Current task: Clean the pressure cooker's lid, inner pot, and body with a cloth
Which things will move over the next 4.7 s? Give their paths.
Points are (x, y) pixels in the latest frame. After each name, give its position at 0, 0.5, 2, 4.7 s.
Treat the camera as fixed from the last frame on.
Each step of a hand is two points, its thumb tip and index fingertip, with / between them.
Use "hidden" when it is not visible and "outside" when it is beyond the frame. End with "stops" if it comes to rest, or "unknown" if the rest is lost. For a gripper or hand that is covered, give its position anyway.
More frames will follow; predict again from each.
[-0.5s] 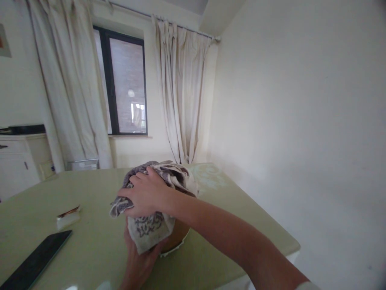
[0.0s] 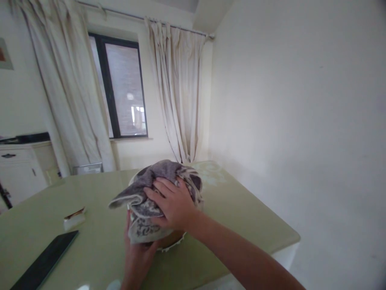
gray patterned cloth: (156, 197) (172, 196) (177, 178) (192, 201)
left hand: (156, 231)/(145, 210) (159, 230)/(135, 212) (161, 228)/(133, 213) (160, 229)/(138, 211)
right hand: (145, 222)/(144, 191) (158, 180)/(166, 170) (175, 164)/(178, 161) (196, 188)/(192, 182)

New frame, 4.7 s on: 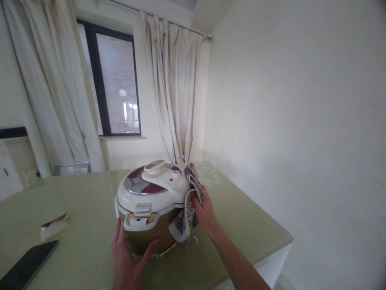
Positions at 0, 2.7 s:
gray patterned cloth: (188, 205) (159, 254)
left hand: (154, 236)/(129, 216) (137, 277)/(129, 255)
right hand: (193, 191)/(189, 184) outside/(132, 270)

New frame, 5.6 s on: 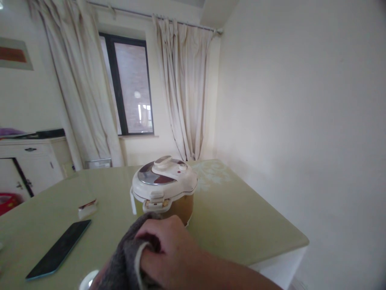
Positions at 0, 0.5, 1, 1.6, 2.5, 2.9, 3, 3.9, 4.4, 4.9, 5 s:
gray patterned cloth: (130, 254) (110, 197) (96, 158) (146, 165) (160, 185) (148, 187) (143, 184) (136, 189) (157, 186) (138, 198) (134, 201)
right hand: (140, 248)/(133, 247) (136, 179)/(138, 180) (155, 154)/(156, 158) (155, 155)/(155, 155) (151, 155)/(156, 155) (152, 156)/(156, 156) (152, 156)/(156, 156) stops

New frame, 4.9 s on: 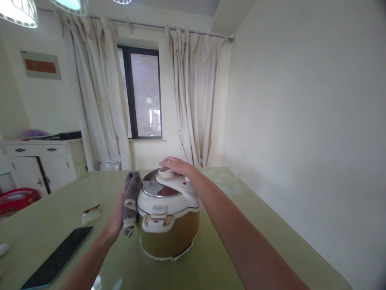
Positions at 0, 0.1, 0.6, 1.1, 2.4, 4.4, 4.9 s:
gray patterned cloth: (139, 210) (135, 212) (157, 202) (132, 200) (133, 208) (128, 218) (133, 224)
right hand: (157, 163)/(162, 165) (157, 163)/(162, 166) (159, 155)/(161, 162) (159, 154)/(161, 162) (156, 157)/(160, 166) stops

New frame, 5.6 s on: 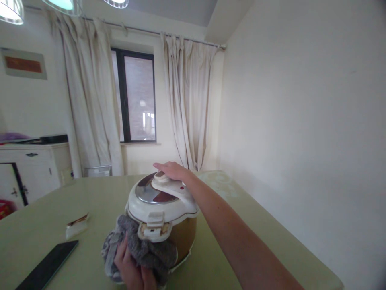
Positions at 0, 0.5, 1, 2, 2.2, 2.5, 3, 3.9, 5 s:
gray patterned cloth: (139, 250) (126, 235) (145, 222) (137, 211) (138, 218) (153, 225) (160, 222) (158, 233) (137, 187)
left hand: (145, 258)/(132, 238) (129, 235)/(140, 229) (164, 208)/(167, 192) (148, 204)/(150, 188) (150, 214)/(153, 196) (164, 245)/(180, 220) (174, 238)/(194, 230) (172, 249)/(182, 230) (152, 175)/(149, 174)
right hand: (152, 164)/(157, 173) (152, 165)/(156, 171) (152, 166)/(154, 170) (152, 166)/(155, 172) (152, 166)/(155, 172) (152, 166)/(155, 174) (152, 167)/(154, 172) (153, 167)/(155, 173) (151, 159)/(153, 164)

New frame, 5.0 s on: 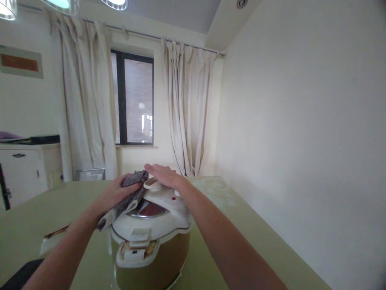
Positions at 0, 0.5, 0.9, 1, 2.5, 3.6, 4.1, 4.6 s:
gray patterned cloth: (125, 196) (143, 178) hidden hidden (143, 228) (135, 229) (121, 234) (126, 220)
white and gold pressure cooker: (152, 234) (152, 234) (152, 234) (152, 234) (152, 238) (153, 236) (162, 238) (162, 238)
left hand: (143, 182)/(140, 180) (160, 174)/(157, 174) unknown
right hand: (142, 165)/(146, 170) (140, 169)/(152, 158) (140, 169)/(153, 158) (141, 169)/(153, 157) (136, 184)/(149, 184) (137, 188)/(149, 180) (141, 191)/(155, 181) (144, 191)/(155, 184)

